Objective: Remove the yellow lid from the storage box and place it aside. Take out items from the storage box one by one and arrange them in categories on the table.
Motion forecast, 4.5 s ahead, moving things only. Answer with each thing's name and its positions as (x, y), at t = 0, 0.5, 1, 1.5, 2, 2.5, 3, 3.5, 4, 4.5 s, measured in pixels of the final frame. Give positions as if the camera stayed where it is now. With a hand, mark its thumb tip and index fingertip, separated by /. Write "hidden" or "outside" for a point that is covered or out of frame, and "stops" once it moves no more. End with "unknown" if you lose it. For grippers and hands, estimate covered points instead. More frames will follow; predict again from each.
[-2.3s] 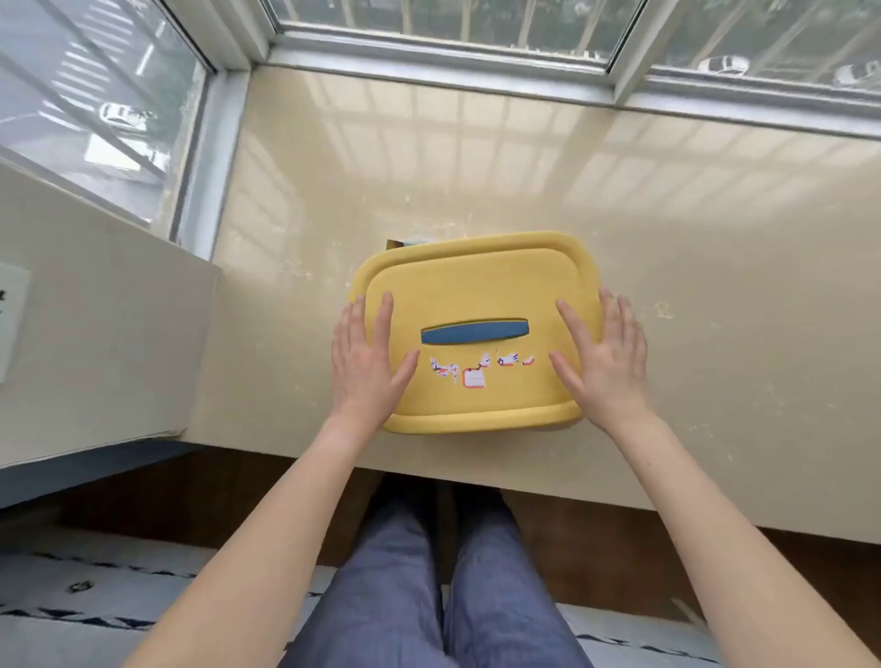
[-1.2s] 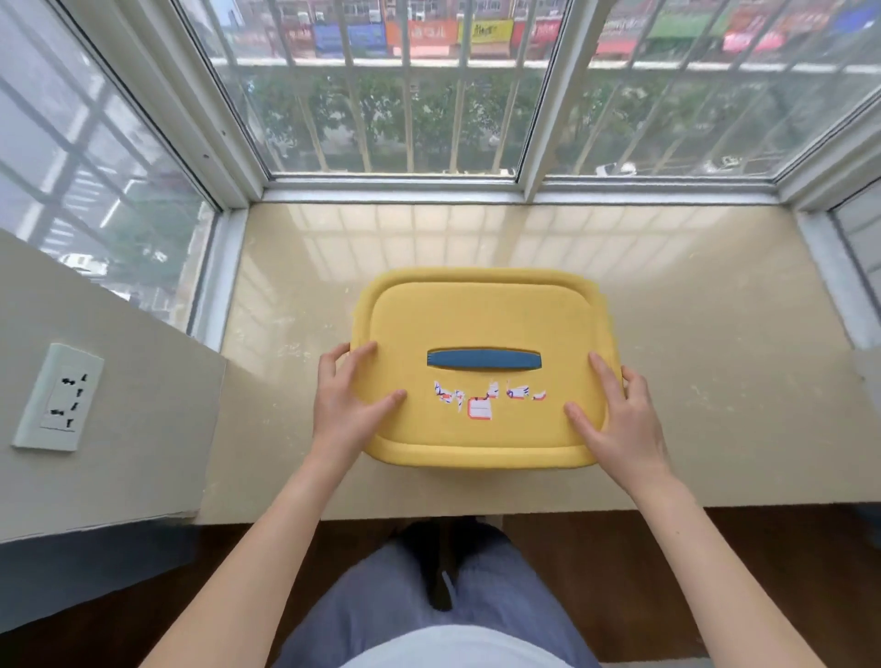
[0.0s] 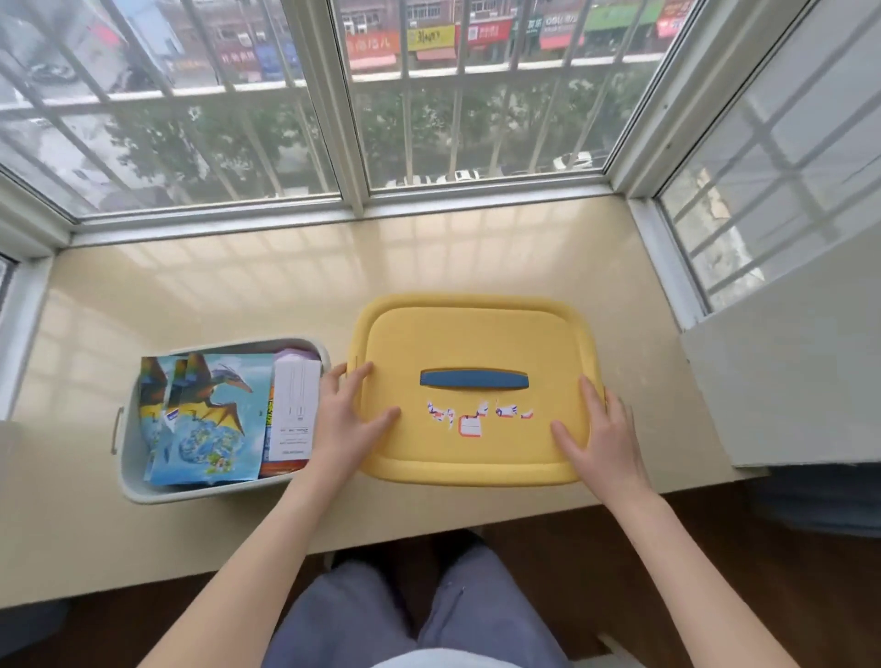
yellow lid with blue handle: (475, 386) (463, 286) (449, 266) stops
left hand: (396, 408)/(371, 364) (405, 307)/(381, 277) (406, 286)/(386, 266) (407, 282)/(388, 264) (427, 233)/(418, 220) (401, 435)/(394, 415) (140, 555)/(156, 521) (22, 500)/(35, 458) (187, 459)/(166, 426) (175, 456)/(174, 443)
right hand: (555, 423)/(589, 379) (524, 308)/(548, 274) (494, 284)/(510, 257) (496, 281)/(510, 256) (511, 227)/(517, 205) (467, 414)/(466, 387) (261, 502)/(276, 464) (187, 471)/(214, 434) (269, 433)/(287, 391) (256, 445)/(268, 396)

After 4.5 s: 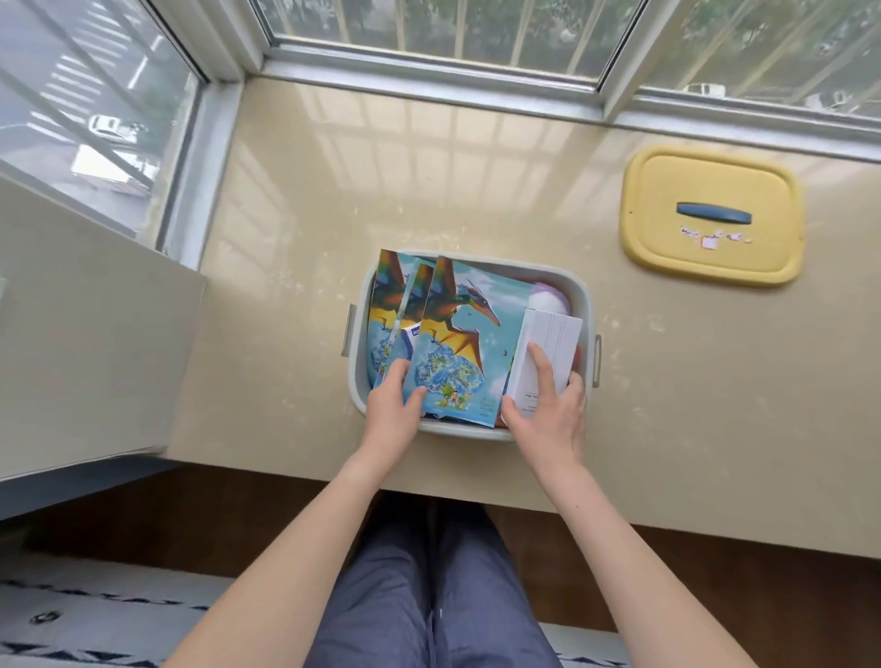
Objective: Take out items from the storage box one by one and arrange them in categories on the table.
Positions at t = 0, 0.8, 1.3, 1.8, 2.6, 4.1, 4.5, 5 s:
blue dinosaur booklet: (468, 344) (541, 351) (700, 386) (681, 377) (655, 365) stops
slim white cable box: (544, 362) (668, 413) (831, 435) (785, 403) (752, 385) stops
white and blue box with red stamp: (412, 335) (412, 335) (412, 335) (412, 335) (412, 335) (412, 335) (443, 360) (444, 358)
left hand: (421, 384)/(415, 366) (478, 409)/(479, 375) (673, 452)/(664, 405) (668, 422)/(660, 391) (644, 401)/(625, 376) (425, 385)/(411, 343) (440, 384)/(427, 339) (442, 380)/(435, 342)
right hand: (507, 395)/(536, 343) (622, 455)/(678, 408) (797, 475)/(847, 431) (767, 432)/(794, 398) (736, 408)/(762, 381) (526, 400)/(544, 361) (519, 379)/(554, 353) (509, 385)/(537, 359)

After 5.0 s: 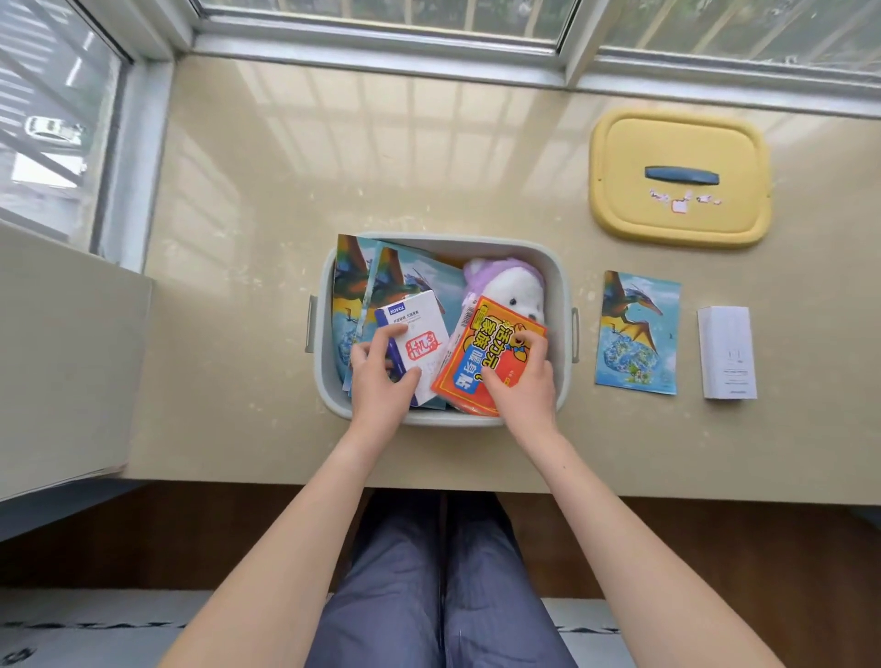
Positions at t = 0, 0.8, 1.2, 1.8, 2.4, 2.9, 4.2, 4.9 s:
white and blue box with red stamp: (417, 346) (404, 355) (390, 373) (271, 466) (93, 514) (170, 460) (209, 418) (211, 425)
stack of orange warmer packets: (489, 357) (501, 358) (556, 374) (434, 414) (250, 498) (266, 455) (294, 413) (296, 418)
left hand: (416, 369)/(405, 329) (398, 373)/(374, 324) (370, 396)/(336, 338) (254, 495)/(208, 449) (70, 529)/(49, 480) (153, 469)/(146, 433) (199, 436)/(181, 410) outside
right hand: (486, 368)/(513, 338) (504, 378)/(520, 327) (560, 396)/(586, 330) (452, 430)/(454, 359) (269, 523)/(270, 459) (277, 469)/(279, 427) (295, 433)/(323, 396) (161, 541)/(210, 465)

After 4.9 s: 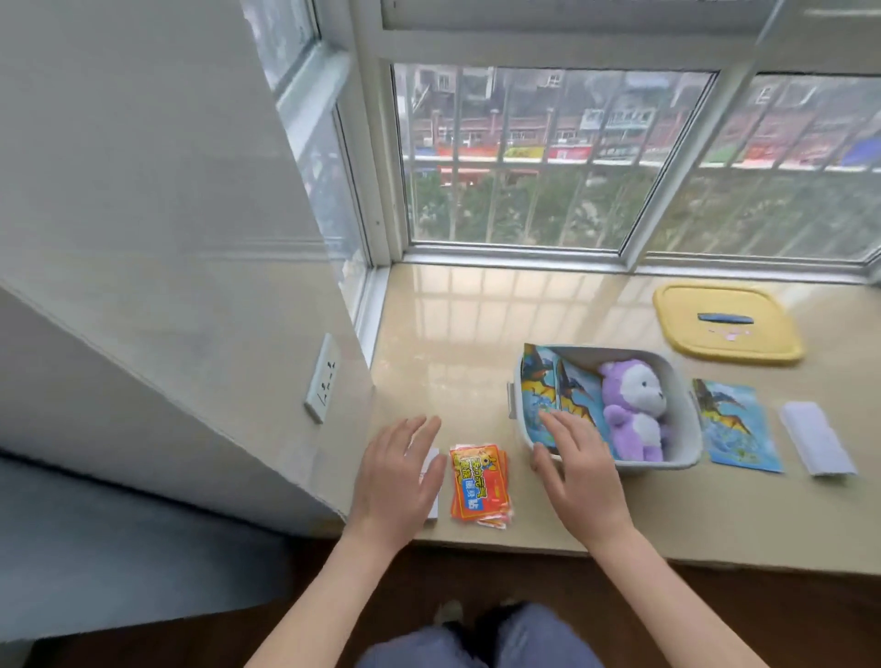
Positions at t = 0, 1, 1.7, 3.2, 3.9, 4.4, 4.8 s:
bunch of blue dinosaur booklets: (560, 393) (560, 393) (571, 404) (581, 395) (626, 385) (750, 403) (875, 445)
purple and white plush bear: (633, 408) (633, 408) (635, 406) (636, 391) (723, 385) (878, 419) outside
left hand: (439, 450)/(436, 423) (588, 417)/(568, 395) (566, 416)/(549, 388) (573, 415)/(565, 383) (611, 403)/(596, 362) (731, 414)/(716, 372) (856, 467)/(839, 422)
right hand: (541, 444)/(544, 420) (667, 420)/(666, 391) (618, 425)/(629, 389) (635, 418)/(647, 381) (717, 427)/(755, 405) (877, 458)/outside outside

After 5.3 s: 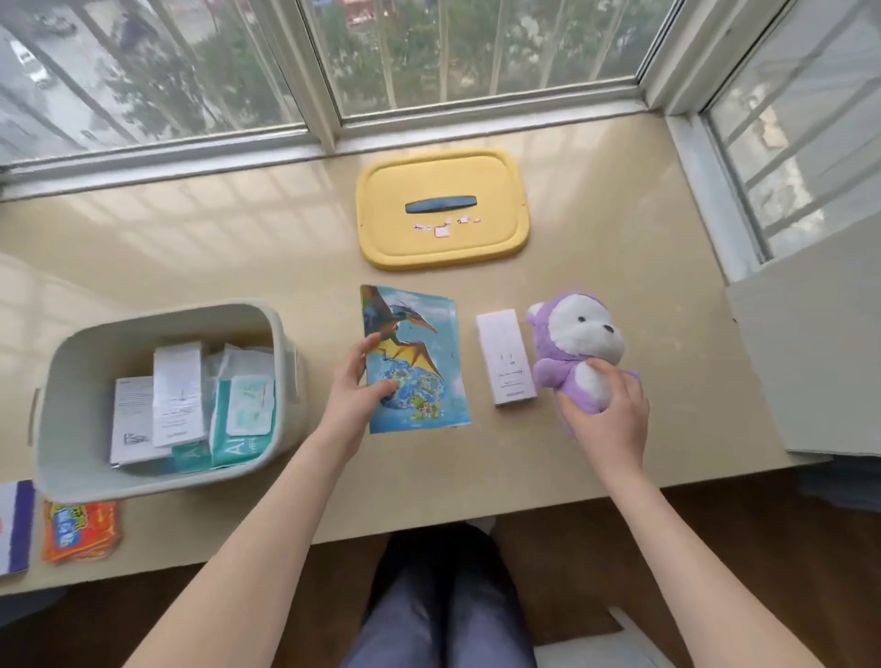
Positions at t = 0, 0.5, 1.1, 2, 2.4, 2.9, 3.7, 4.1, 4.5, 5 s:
purple and white plush bear: (581, 354) (583, 341) stops
teal and white alcohol wipes pack: (245, 408) (245, 408) (245, 408) (245, 408) (245, 408) (245, 408) (245, 408) (245, 408) (243, 401) (224, 398)
left hand: (393, 388)/(384, 340) (399, 370)/(393, 333) (402, 373)/(391, 340) (410, 338)/(403, 315) (391, 435)/(390, 379) (183, 600)/(195, 534) outside (133, 423)/(120, 389) (171, 415)/(165, 387) (168, 417)/(159, 384)
right hand: (559, 391)/(586, 361) (560, 374)/(585, 351) (558, 374)/(582, 350) (571, 344)/(594, 318) (519, 409)/(530, 350) (351, 536)/(365, 465) (136, 474)/(156, 431) (209, 407)/(233, 360) (220, 417)/(248, 362) (203, 415)/(237, 358)

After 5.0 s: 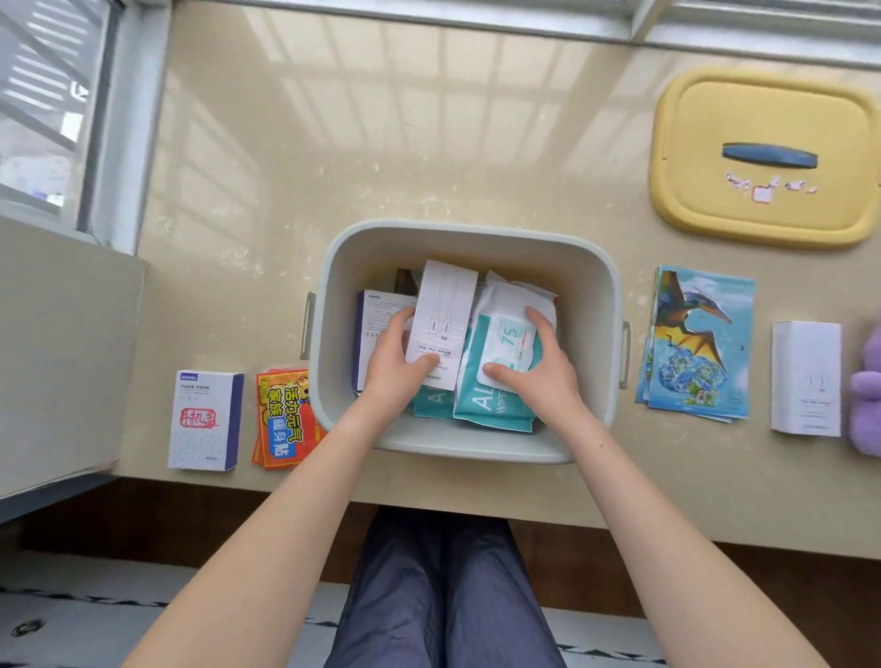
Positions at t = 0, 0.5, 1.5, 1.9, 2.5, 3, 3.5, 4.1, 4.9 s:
slim white cable box: (442, 324) (436, 333) (332, 463) (462, 467) (702, 608) (880, 600) (859, 444) (834, 382) (832, 379)
teal and white alcohol wipes pack: (504, 353) (509, 349) (598, 509) (700, 590) outside outside outside outside outside
left hand: (434, 358)/(420, 312) (425, 364)/(411, 318) (340, 543)/(285, 457) (457, 549)/(419, 451) outside/(690, 577) outside/(850, 575) outside/(827, 431) (842, 415)/(806, 384) (848, 416)/(801, 388)
right hand: (483, 368)/(524, 307) (497, 358)/(527, 301) (582, 521)/(649, 412) (684, 602)/(791, 523) outside outside outside outside outside

